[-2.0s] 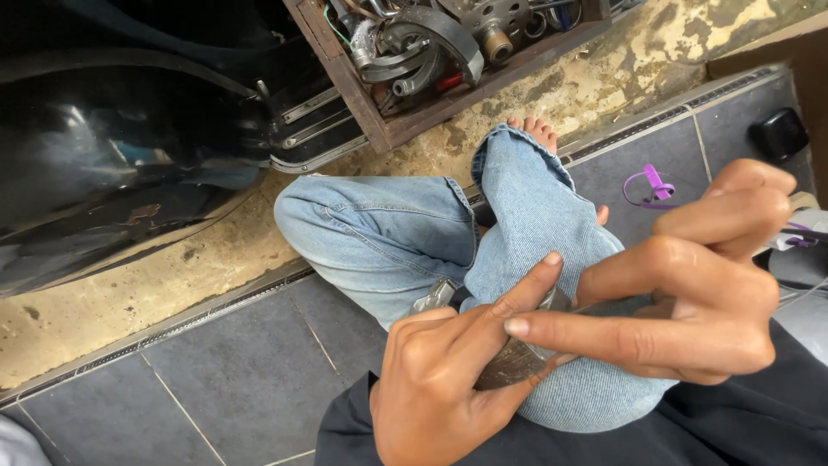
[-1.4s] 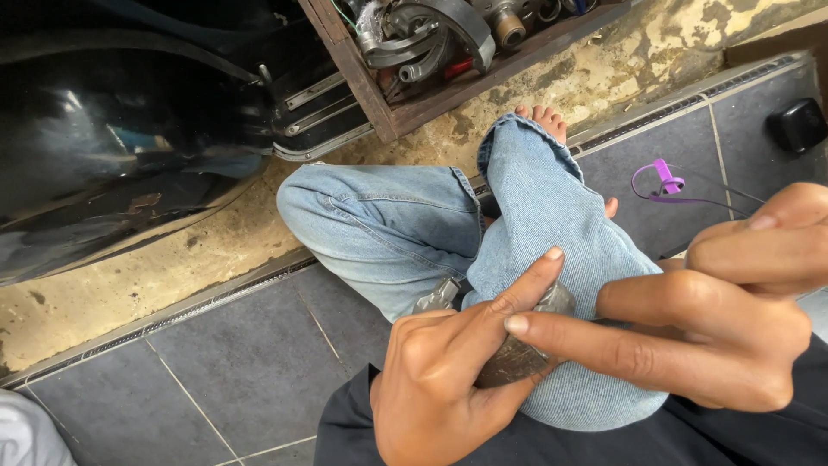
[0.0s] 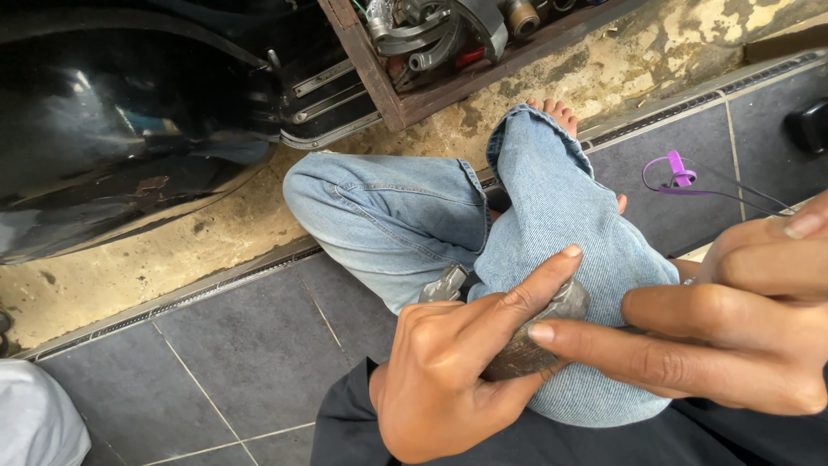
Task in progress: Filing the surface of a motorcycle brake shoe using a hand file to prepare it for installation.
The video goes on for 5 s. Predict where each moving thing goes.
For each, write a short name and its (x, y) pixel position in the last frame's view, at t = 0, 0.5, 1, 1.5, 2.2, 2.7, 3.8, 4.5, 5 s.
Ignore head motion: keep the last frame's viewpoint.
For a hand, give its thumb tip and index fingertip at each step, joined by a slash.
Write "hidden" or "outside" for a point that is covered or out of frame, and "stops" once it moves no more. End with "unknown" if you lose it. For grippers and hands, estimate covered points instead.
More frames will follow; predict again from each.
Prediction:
curved metal brake shoe: (520, 349) (521, 350) (518, 353) (520, 352) (518, 349) (487, 335) (391, 306) (400, 302) (413, 301)
small flat grey abrasive piece (file): hidden hidden hidden hidden hidden (604, 295) (447, 326) (458, 323) (460, 324)
left hand: (557, 351)/(571, 253) (561, 351)/(575, 255) (563, 355)/(570, 257) (541, 362)/(574, 257) (543, 360)/(572, 255) (538, 413)/(510, 227) (434, 352)/(354, 280) (443, 355)/(368, 279) (445, 373)/(381, 289)
right hand: (595, 280)/(543, 334) (583, 321)/(553, 337) (595, 304)/(530, 319) (589, 316)/(552, 335) (579, 306)/(545, 330) (635, 290)/(610, 266) (478, 348)/(476, 330) (498, 346)/(490, 312) (499, 346)/(495, 323)

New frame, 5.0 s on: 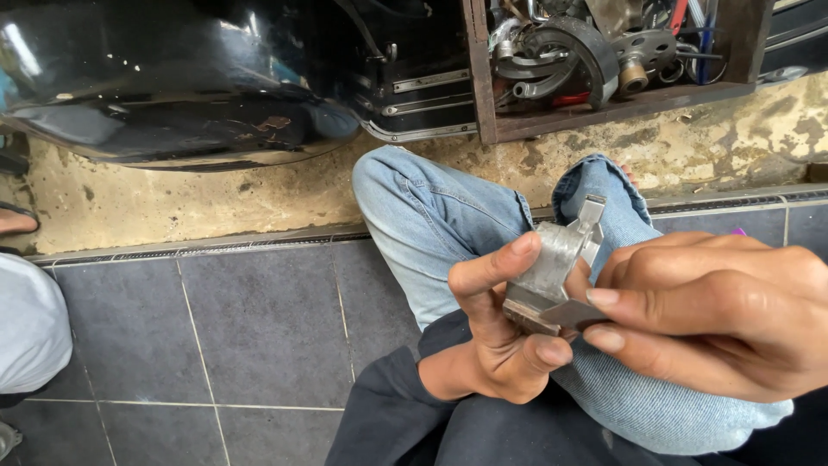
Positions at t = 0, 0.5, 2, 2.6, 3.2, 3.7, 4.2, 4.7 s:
curved metal brake shoe: (550, 274) (554, 277) (554, 279) (546, 300) (545, 318) (540, 324) (557, 335) (536, 330)
small flat grey abrasive piece (file): (574, 313) (580, 320) (588, 338) (569, 376) (579, 392) (577, 395) (592, 404) (585, 393)
left hand: (561, 350)/(521, 255) (567, 338)/(524, 263) (560, 354)/(510, 267) (543, 368)/(503, 293) (558, 395)/(510, 332) (559, 409)/(509, 342) (573, 425)/(527, 366) (574, 411)/(511, 355)
right hand: (604, 344)/(624, 315) (609, 360)/(636, 319) (594, 357)/(607, 354) (561, 383)/(587, 404) (588, 382)/(613, 382) (591, 380)/(615, 383) (601, 390)/(625, 390) (597, 374)/(618, 368)

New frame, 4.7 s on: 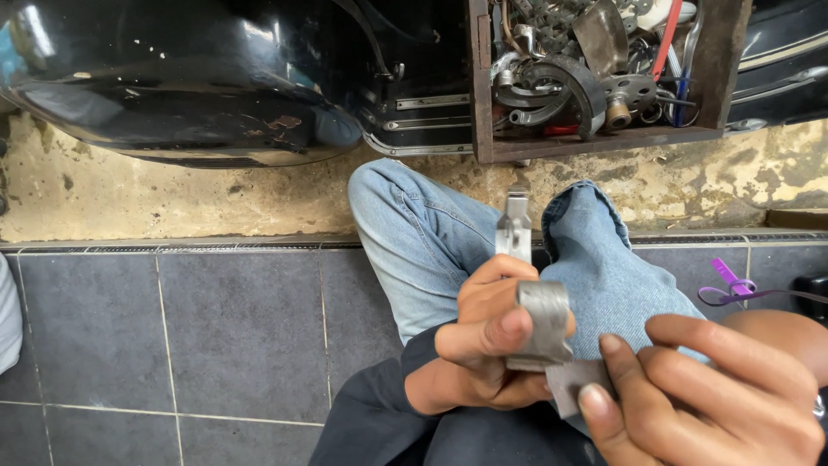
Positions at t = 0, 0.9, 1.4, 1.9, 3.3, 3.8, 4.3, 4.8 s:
curved metal brake shoe: (540, 311) (521, 304) (515, 310) (519, 321) (548, 270) (545, 277) (533, 296) (557, 305)
small flat grey abrasive piece (file): (576, 384) (569, 375) (560, 384) (565, 383) (600, 318) (570, 342) (579, 368) (586, 375)
left hand: (571, 390)/(519, 327) (548, 381)/(501, 312) (552, 381)/(490, 325) (569, 382)/(518, 342) (532, 327)/(527, 241) (547, 339)/(525, 253) (556, 365)/(538, 299) (573, 371)/(580, 321)
right hand: (587, 367)/(606, 361) (571, 374)/(604, 391) (567, 375)/(590, 388) (577, 369)/(591, 378) (597, 348)/(607, 313) (585, 374)/(596, 364) (591, 368)/(609, 370) (592, 381)/(613, 385)

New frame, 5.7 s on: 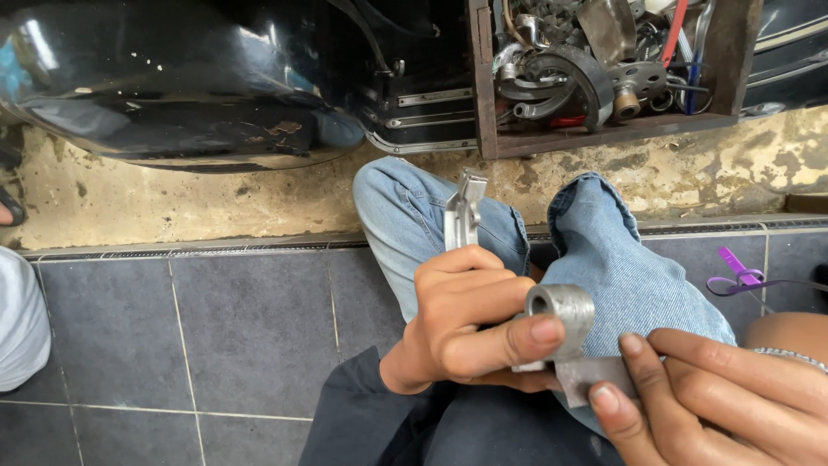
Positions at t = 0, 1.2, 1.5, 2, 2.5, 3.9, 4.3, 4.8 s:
curved metal brake shoe: (552, 308) (569, 335) (576, 331) (569, 336) (568, 337) (578, 322) (498, 299) (508, 317)
small flat grey abrasive piece (file): (591, 379) (639, 319) (643, 311) (646, 337) (644, 336) (657, 325) (736, 288) (694, 270)
left hand: (576, 368)/(569, 327) (604, 317)/(582, 262) (608, 315)/(579, 252) (608, 387)/(595, 275) (606, 387)/(592, 267) (612, 381)/(616, 264) (418, 292)/(464, 174) (422, 308)/(490, 170)
right hand: (600, 380)/(620, 381) (645, 356)/(653, 328) (649, 346)/(641, 310) (645, 365)/(639, 336) (642, 364)/(634, 329) (656, 356)/(644, 313) (724, 300)/(765, 267) (700, 294)/(736, 249)

